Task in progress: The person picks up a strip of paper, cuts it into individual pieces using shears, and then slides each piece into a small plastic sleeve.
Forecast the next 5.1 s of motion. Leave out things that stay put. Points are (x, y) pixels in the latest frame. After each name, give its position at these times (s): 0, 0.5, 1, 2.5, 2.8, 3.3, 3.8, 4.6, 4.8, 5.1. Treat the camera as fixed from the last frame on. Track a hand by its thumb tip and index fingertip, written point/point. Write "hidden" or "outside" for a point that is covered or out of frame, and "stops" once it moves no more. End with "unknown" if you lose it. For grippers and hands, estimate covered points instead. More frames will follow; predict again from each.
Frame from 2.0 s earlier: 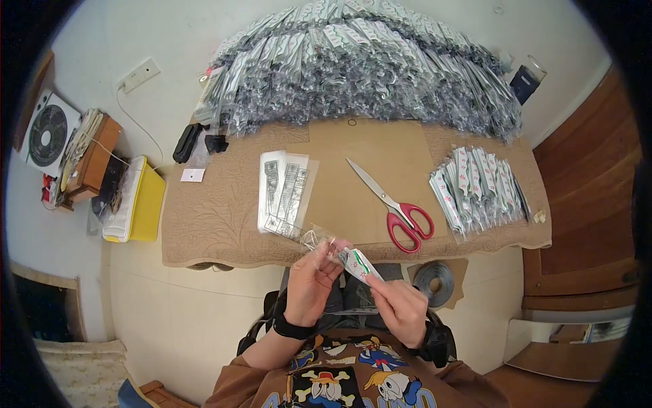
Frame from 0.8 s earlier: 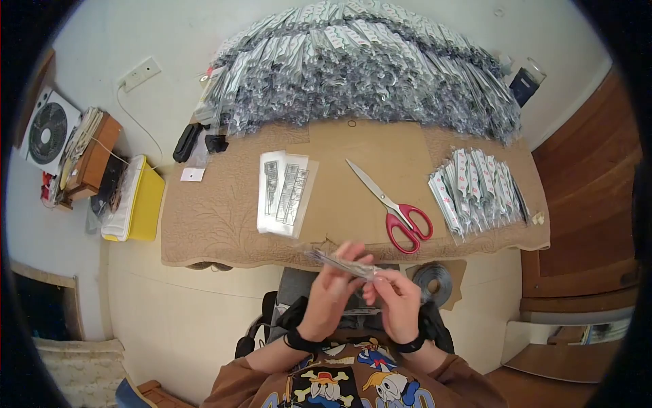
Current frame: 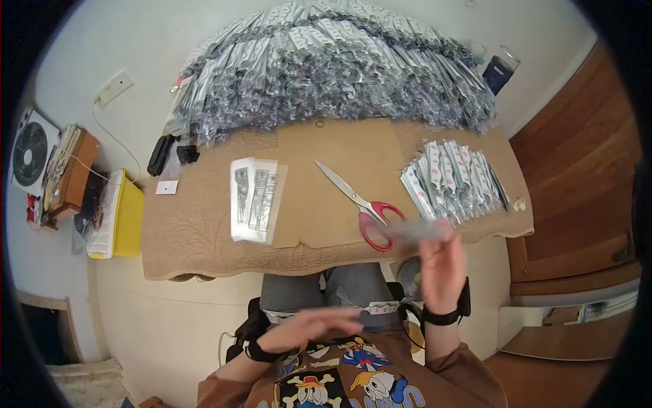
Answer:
white patterned paper strip: (375, 308) (339, 303) (266, 305) (283, 278) (253, 291) (268, 280) (296, 279) (250, 274) (207, 280) (91, 311)
left hand: (329, 328)/(356, 316) (315, 285)/(334, 286) (145, 278)/(157, 251) (270, 260)/(291, 240) (183, 256)/(206, 231) (247, 258)/(266, 235) (300, 265)/(312, 243) (214, 247)/(227, 243) (76, 266)/(75, 267) (64, 298)/(65, 295)
right hand: (457, 243)/(443, 223) (448, 260)/(444, 238) (414, 293)/(410, 296) (320, 288)/(320, 293) (378, 311)/(379, 312) (350, 306)/(339, 302) (324, 288)/(315, 298) (329, 306)/(312, 297) (372, 307)/(337, 285) (386, 245)/(377, 217)

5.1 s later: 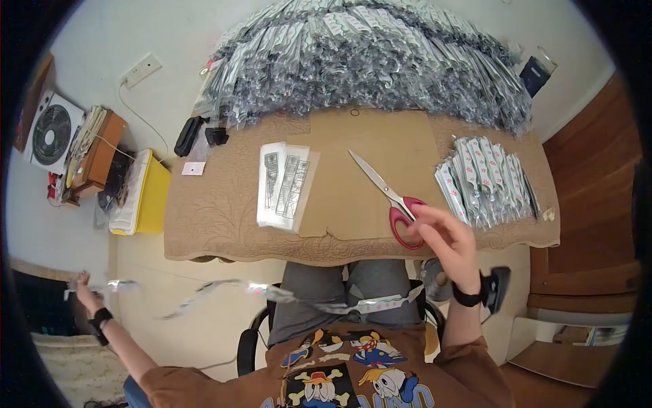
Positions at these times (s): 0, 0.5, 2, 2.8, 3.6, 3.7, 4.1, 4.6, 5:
red-handled shears: (396, 200) (387, 249) (402, 196) stops
white patterned paper strip: (107, 287) (238, 263) (339, 282) (347, 303) (351, 310) (351, 310) (328, 291) (324, 266) (401, 235)
left hand: (80, 273)/(82, 270) (214, 252)/(224, 227) (357, 289)/(366, 295) (366, 337)/(375, 307) (365, 341)/(363, 309) (366, 334)/(365, 312) (327, 265)/(349, 250) (303, 244)/(319, 222) (287, 208)/(284, 183)
right hand: (416, 245)/(409, 214) (372, 297)/(375, 252) (357, 288)/(348, 256) (362, 286)/(356, 280) (353, 295)/(344, 273) (356, 294)/(345, 273) (350, 286)/(346, 277) (348, 280)/(339, 268) (403, 255)/(400, 240)

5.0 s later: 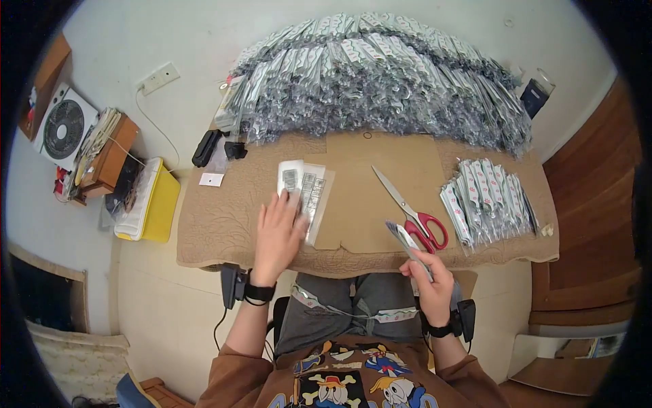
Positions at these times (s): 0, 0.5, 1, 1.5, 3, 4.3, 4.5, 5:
white patterned paper strip: (410, 248) (392, 245) (382, 250) (380, 276) (381, 272) (369, 269) (370, 268) (484, 192)
clear plastic sleeve: (304, 199) (374, 237) (348, 264) (310, 239) (327, 241) (360, 262) (363, 264) (482, 188)
left hand: (304, 221)/(303, 198) (347, 274)/(358, 251) (345, 268)/(355, 260) (312, 238)/(326, 236) (347, 250)/(360, 243) (363, 263)/(381, 257) (364, 262)/(380, 258) (370, 336)/(373, 329)
right hand: (411, 266)/(408, 253) (402, 264)/(394, 253) (395, 272)/(388, 258) (393, 291)/(384, 283) (399, 285)/(388, 276) (387, 294)/(388, 288) (392, 287)/(393, 276) (505, 242)/(495, 229)

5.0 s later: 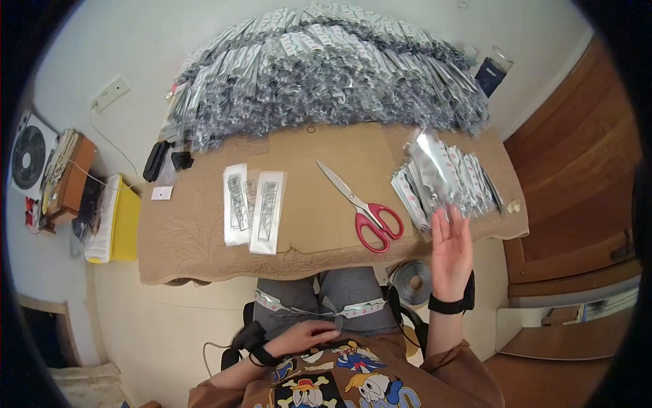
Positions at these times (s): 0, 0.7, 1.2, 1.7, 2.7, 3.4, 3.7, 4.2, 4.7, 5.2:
white patterned paper strip: (324, 315) (258, 312) (230, 301) (244, 296) (283, 295) (282, 290) (246, 291) (186, 277) (226, 272) (240, 291)
left hand: (336, 335)/(340, 326) (210, 295)/(232, 270) (191, 274)/(200, 250) (174, 266)/(188, 246) (275, 261)/(294, 246) (270, 262)/(289, 243) (193, 249)/(222, 228) (144, 248)/(161, 210) (206, 256)/(233, 233) (179, 253)/(202, 231)
right hand: (465, 226)/(452, 213) (346, 331)/(337, 329) (420, 284)/(417, 274) (376, 307)/(377, 309) (323, 300)/(321, 307) (319, 299)/(312, 310) (370, 312)/(361, 319) (301, 297)/(287, 279) (359, 300)/(353, 318) (380, 314)/(374, 316)

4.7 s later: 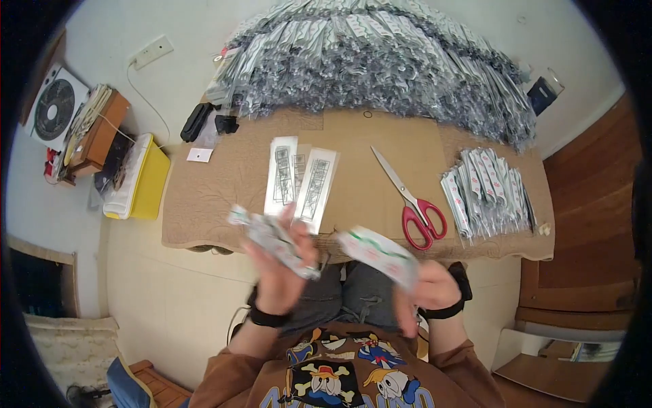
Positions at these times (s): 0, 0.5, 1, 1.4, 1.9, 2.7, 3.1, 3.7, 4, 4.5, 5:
red-handled shears: (411, 199) (411, 199) (411, 199) (411, 199) (411, 199) (355, 281) (412, 196) stops
white patterned paper strip: (280, 248) (289, 269) (310, 266) (262, 290) (189, 266) (283, 248) (307, 251) (355, 291) (337, 274) (343, 262) (393, 237)
left hand: (249, 227)/(280, 206) (218, 220)/(247, 200) (289, 227)/(308, 214) (72, 244)/(69, 245) (169, 250)/(174, 232) (278, 234)/(291, 213) (325, 245)/(349, 246) (371, 314)/(375, 302) (356, 265)/(372, 276) (323, 243)/(335, 219) (313, 214)/(314, 191)
right hand: (406, 295)/(395, 312) (413, 312)/(405, 313) (372, 297)/(352, 293) (484, 296)/(449, 251) (421, 222)/(419, 200) (357, 321)/(353, 290) (426, 224)/(430, 211) (377, 286)/(371, 280) (389, 280)/(388, 268) (359, 282)/(356, 264) (397, 265)/(395, 248)

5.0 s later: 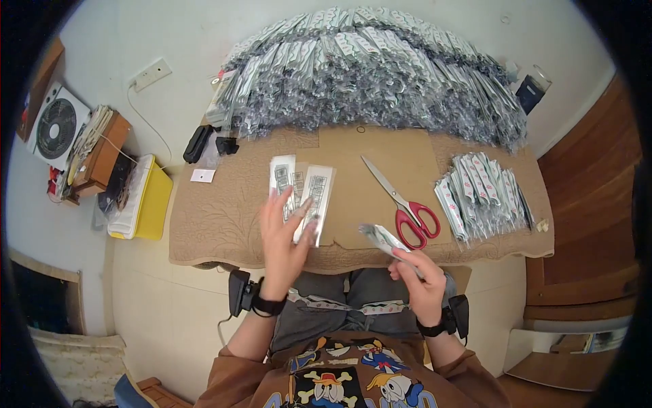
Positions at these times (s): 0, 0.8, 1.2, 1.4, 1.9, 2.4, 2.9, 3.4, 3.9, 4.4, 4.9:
white patterned paper strip: (389, 245) (373, 232) (383, 271) (374, 276) (369, 274) (371, 271) (365, 275) (363, 268) (356, 270) (355, 256) (349, 265)
clear plastic sleeve: (315, 204) (370, 274) (305, 230) (314, 235) (311, 232) (308, 229) (311, 228) (346, 235) (315, 245) (343, 252) (345, 263)
left hand: (312, 228)/(312, 205) (368, 287)/(376, 276) (308, 237)/(323, 232) (316, 241)/(331, 233) (316, 241)/(330, 232) (332, 246)/(344, 238) (331, 246)/(343, 236) (363, 267)/(375, 258) (346, 259)/(357, 247) (347, 258)/(363, 246) (338, 250)/(364, 250)
right hand: (395, 271)/(391, 255) (394, 253)/(385, 234) (401, 279)/(390, 278) (393, 284)/(382, 284) (391, 282)/(378, 281) (392, 279)/(379, 280) (385, 280)/(373, 279) (383, 274)/(373, 278) (381, 274)/(365, 273) (385, 278)/(381, 270) (395, 287)/(389, 279)

